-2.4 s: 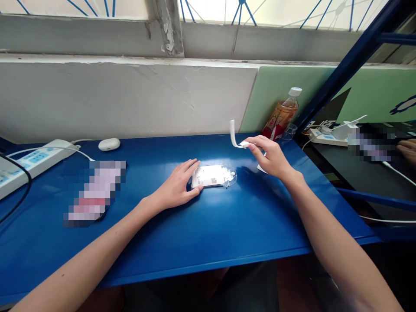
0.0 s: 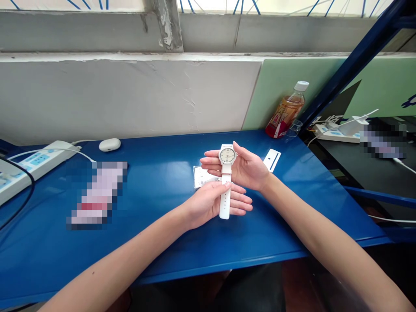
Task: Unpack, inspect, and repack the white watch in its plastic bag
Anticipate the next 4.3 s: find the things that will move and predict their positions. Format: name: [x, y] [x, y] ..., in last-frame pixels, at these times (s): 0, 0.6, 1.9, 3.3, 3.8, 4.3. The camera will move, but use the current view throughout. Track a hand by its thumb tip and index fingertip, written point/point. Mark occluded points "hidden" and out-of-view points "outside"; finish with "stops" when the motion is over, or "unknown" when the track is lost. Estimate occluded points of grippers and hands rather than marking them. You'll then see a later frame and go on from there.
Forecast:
white wristwatch: [227, 167] [228, 166] [227, 164] [227, 167] [231, 160] [230, 165]
left hand: [234, 183]/[248, 194] [235, 179]/[249, 194] [231, 179]/[246, 190] [231, 181]/[247, 189] [237, 176]/[238, 179] [235, 175]/[244, 187]
right hand: [232, 141]/[206, 156] [235, 139]/[208, 152] [237, 136]/[210, 150] [233, 143]/[211, 155] [237, 137]/[219, 146] [230, 151]/[213, 152]

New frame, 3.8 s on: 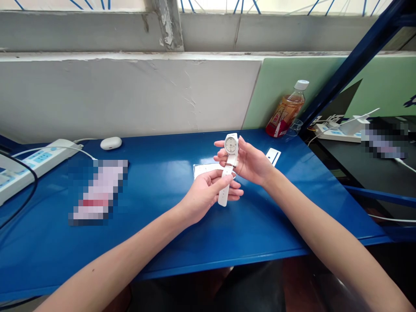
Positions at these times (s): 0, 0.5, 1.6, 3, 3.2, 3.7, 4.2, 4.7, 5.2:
white wristwatch: [230, 158] [229, 163] [230, 165] [229, 168] [234, 161] [234, 157] [227, 164] [230, 169] [229, 169]
left hand: [236, 173]/[237, 177] [234, 173]/[243, 185] [238, 181]/[251, 189] [239, 185]/[247, 186] [232, 175]/[246, 184] [231, 176]/[236, 168] [238, 177]/[240, 180] [241, 181]/[243, 186] [240, 180]/[242, 188]
right hand: [236, 135]/[218, 145] [228, 149]/[212, 150] [234, 136]/[210, 152] [233, 142]/[209, 153] [240, 133]/[221, 140] [239, 136]/[232, 130] [230, 150]/[219, 150] [246, 128]/[213, 139] [251, 126]/[215, 135]

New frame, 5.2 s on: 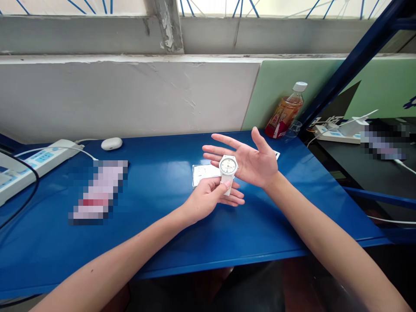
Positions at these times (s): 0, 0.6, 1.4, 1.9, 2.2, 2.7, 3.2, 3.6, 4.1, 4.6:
white wristwatch: [228, 170] [227, 173] [205, 156] [220, 166] [222, 167] [231, 165] [234, 166] [229, 169] [227, 171] [222, 171]
clear plastic bag with white label: [207, 174] [207, 174] [207, 174] [207, 174] [207, 174] [218, 176] stops
left hand: [238, 181]/[241, 188] [238, 183]/[242, 189] [202, 163]/[209, 153] [210, 171]/[219, 156] [214, 174]/[223, 159] [220, 186]/[217, 164] [219, 181]/[217, 166] stops
right hand: [249, 127]/[213, 136] [250, 127]/[210, 140] [240, 143]/[230, 146] [224, 167]/[220, 161] [225, 167]/[219, 162] [239, 159]/[233, 159] [245, 159]/[239, 162] [236, 166]/[231, 166] [235, 176]/[227, 171] [227, 176]/[223, 173]

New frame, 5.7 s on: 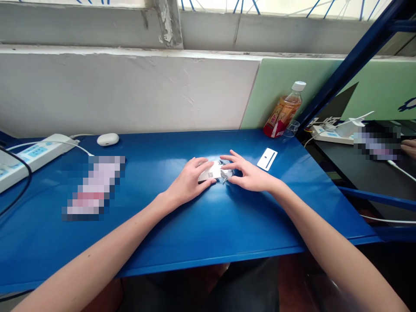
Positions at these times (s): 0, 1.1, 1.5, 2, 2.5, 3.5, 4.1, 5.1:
right hand: [231, 179]/[218, 172] [232, 168]/[226, 169] [229, 171]/[225, 174] [227, 167]/[221, 168] [226, 171]/[215, 164] [223, 174]/[216, 172] [226, 189]/[216, 169] [216, 192]/[215, 169]

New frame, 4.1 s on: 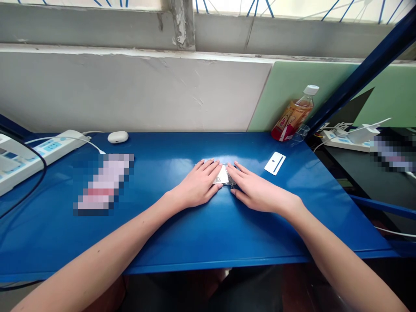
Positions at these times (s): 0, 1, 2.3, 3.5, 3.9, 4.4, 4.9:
clear plastic bag with white label: [222, 175] [222, 175] [227, 177] [232, 182] [228, 182] stops
left hand: [223, 185]/[223, 166] [222, 184]/[223, 167] [227, 188]/[226, 166] [230, 204]/[232, 161] [227, 200]/[227, 165] [227, 204]/[225, 162] [225, 207]/[225, 164]
right hand: [232, 191]/[223, 170] [223, 194]/[222, 170] [238, 168]/[229, 168] [236, 160]/[233, 164] [233, 186]/[228, 167] [236, 202]/[228, 163] [237, 202]/[230, 161]

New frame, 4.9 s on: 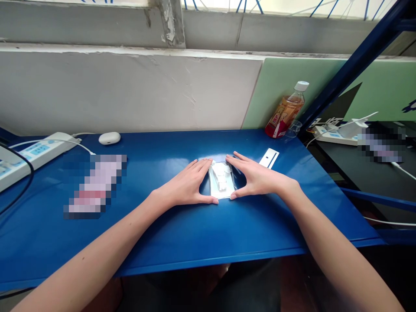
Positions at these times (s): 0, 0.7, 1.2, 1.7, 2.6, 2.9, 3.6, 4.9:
clear plastic bag with white label: [222, 181] [222, 180] [222, 180] [220, 180] [219, 176] [219, 175] [218, 175] [222, 171]
left hand: [220, 205]/[219, 162] [220, 204]/[217, 161] [220, 203]/[218, 163] [209, 188]/[215, 161] [216, 191]/[214, 165] [215, 193]/[212, 163] [210, 192]/[208, 165] [211, 176]/[221, 165]
right hand: [231, 199]/[224, 159] [232, 199]/[223, 160] [234, 197]/[227, 158] [232, 180]/[227, 160] [234, 188]/[227, 165] [234, 187]/[228, 164] [236, 191]/[229, 164] [230, 187]/[223, 166]

